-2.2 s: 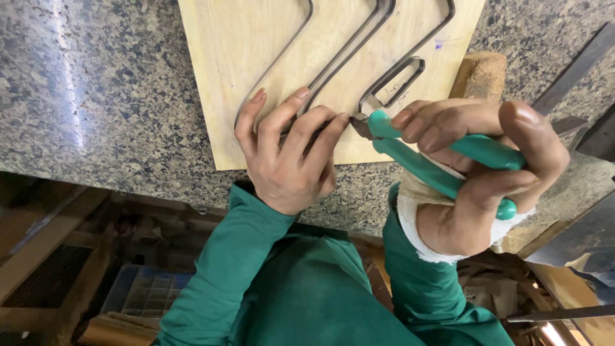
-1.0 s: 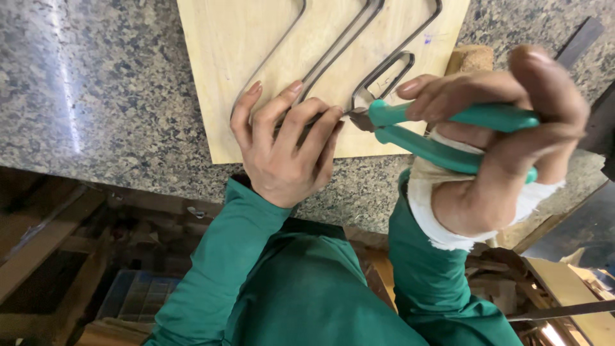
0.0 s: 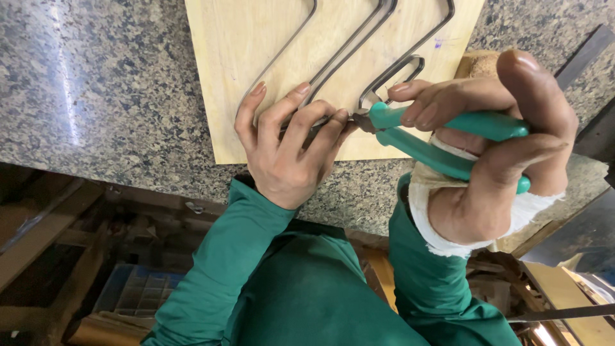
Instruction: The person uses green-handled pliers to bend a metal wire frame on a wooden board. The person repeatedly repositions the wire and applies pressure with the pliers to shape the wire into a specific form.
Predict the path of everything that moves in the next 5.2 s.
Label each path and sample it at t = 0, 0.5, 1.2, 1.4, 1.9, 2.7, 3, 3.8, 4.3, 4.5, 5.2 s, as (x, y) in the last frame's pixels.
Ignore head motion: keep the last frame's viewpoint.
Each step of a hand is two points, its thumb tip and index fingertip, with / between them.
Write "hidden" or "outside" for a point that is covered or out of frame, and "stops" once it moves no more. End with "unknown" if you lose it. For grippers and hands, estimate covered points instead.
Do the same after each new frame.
green-handled pliers: (423, 144) (418, 148) (352, 68) (348, 79) (410, 98) (432, 113) (436, 112) (425, 155) (456, 143) (465, 146) (433, 124)
left hand: (339, 120)/(337, 116) (339, 120)/(335, 115) (341, 119)/(326, 117) (344, 128)/(328, 125) (341, 126)/(322, 128) (338, 124)/(337, 114) (336, 125)/(337, 113) (327, 127)/(340, 109) (336, 121)/(340, 111) (333, 124)/(339, 113) (329, 129)/(341, 110)
right hand: (534, 155)/(501, 80) (565, 131)/(470, 103) outside outside outside (493, 90)/outside (499, 89)/outside (507, 158)/(462, 144) (569, 168)/(566, 95) (597, 179)/outside (540, 118)/(506, 65)

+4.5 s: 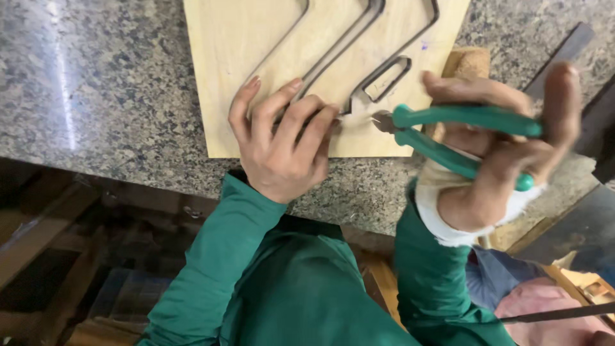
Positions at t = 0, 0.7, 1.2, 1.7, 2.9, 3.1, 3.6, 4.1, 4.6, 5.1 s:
green-handled pliers: (444, 137) (409, 114) (384, 108) (330, 67) (429, 120) (421, 120) (406, 143) (448, 151) (429, 150) (413, 136)
right hand: (561, 162)/(581, 88) (503, 105)/(471, 57) (437, 32)/(395, 58) outside/(319, 14) (510, 133)/(489, 91) (501, 122)/(443, 98) (488, 164)/(442, 139) (542, 173)/(516, 98) (527, 200)/(576, 144) (493, 171)/(490, 103)

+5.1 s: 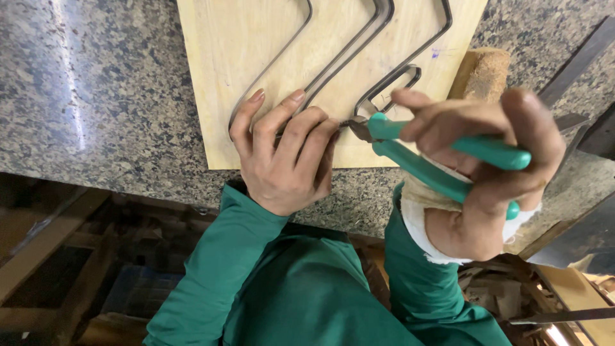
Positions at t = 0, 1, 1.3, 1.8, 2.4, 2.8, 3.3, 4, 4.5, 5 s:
green-handled pliers: (423, 156) (461, 172) (454, 169) (414, 161) (417, 148) (456, 204) (462, 215) (469, 230) (470, 196) (435, 163)
left hand: (323, 133)/(329, 120) (325, 133)/(329, 126) (325, 132)/(330, 124) (323, 136)/(327, 123) (326, 135)/(329, 123) (329, 137)/(329, 129) (325, 144)/(341, 129) (340, 154)/(342, 145) (337, 145)/(337, 140) (332, 135)/(333, 124)
right hand: (512, 196)/(510, 124) (565, 217)/(612, 152) (541, 211)/(585, 157) (500, 202)/(517, 137) (519, 180)/(489, 133) (512, 240)/(514, 192) (524, 240)/(515, 188) (515, 246)/(505, 194) (534, 199)/(565, 146) (527, 200)/(586, 145)

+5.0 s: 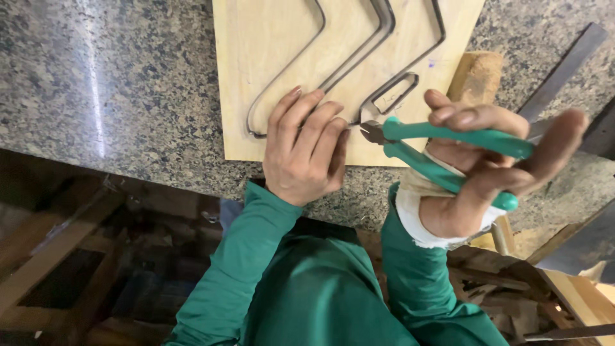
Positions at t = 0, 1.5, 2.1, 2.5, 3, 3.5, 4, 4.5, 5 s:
green-handled pliers: (432, 151) (417, 105) (409, 97) (401, 95) (402, 98) (373, 92) (343, 72) (471, 135) (424, 119)
right hand: (517, 181)/(568, 128) (514, 116)/(460, 87) (498, 87)/(437, 81) (489, 70)/(429, 79) (489, 84)/(427, 100) outside/(394, 51) outside/(356, 0) (520, 114)/(536, 65) (479, 109)/(528, 35)

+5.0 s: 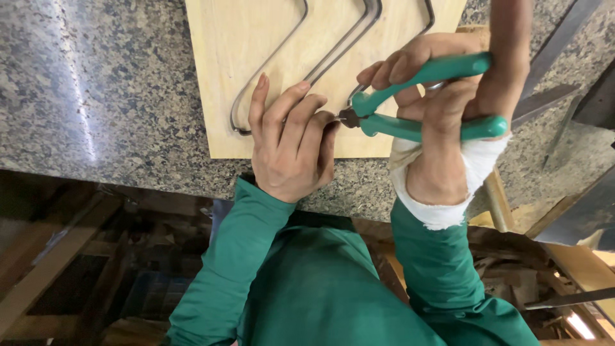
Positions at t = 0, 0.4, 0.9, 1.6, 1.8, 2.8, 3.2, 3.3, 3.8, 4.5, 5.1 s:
green-handled pliers: (411, 108) (401, 105) (390, 105) (372, 84) (348, 66) (443, 129) (416, 124) (415, 124) (407, 148) (426, 125) (414, 136)
left hand: (328, 121)/(325, 114) (332, 120)/(325, 116) (332, 120)/(324, 117) (326, 118)/(323, 111) (324, 120)/(324, 113) (326, 120)/(326, 114) (324, 121)/(327, 113) (324, 123)/(326, 113) (322, 123)/(327, 109) (318, 121)/(325, 108) (316, 123)/(331, 103)
right hand: (466, 94)/(515, 12) (435, 99)/(468, 34) (415, 92)/(436, 47) outside/(390, 39) outside/(367, 25) (503, 125)/(563, 50) (477, 131)/(520, 63) (476, 130)/(515, 64) (472, 155)/(432, 130) (518, 131)/(561, 53) (501, 152)/(457, 104)

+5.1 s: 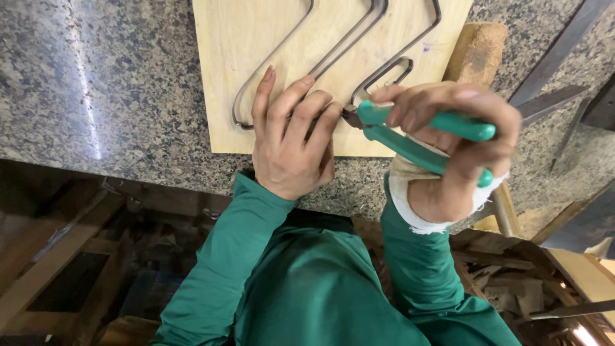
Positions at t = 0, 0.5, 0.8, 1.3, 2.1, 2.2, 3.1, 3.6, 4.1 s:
green-handled pliers: (413, 139) (412, 139) (430, 146) (410, 155) (432, 139) (430, 141) (451, 166) (441, 142) (406, 151)
right hand: (503, 158)/(458, 108) (515, 162)/(497, 86) (531, 174)/(565, 106) (501, 179)/(465, 138) (536, 168)/(586, 89) (527, 170)/(565, 94) (488, 153)/(563, 124) (523, 156)/(593, 104) (462, 174)/(470, 124)

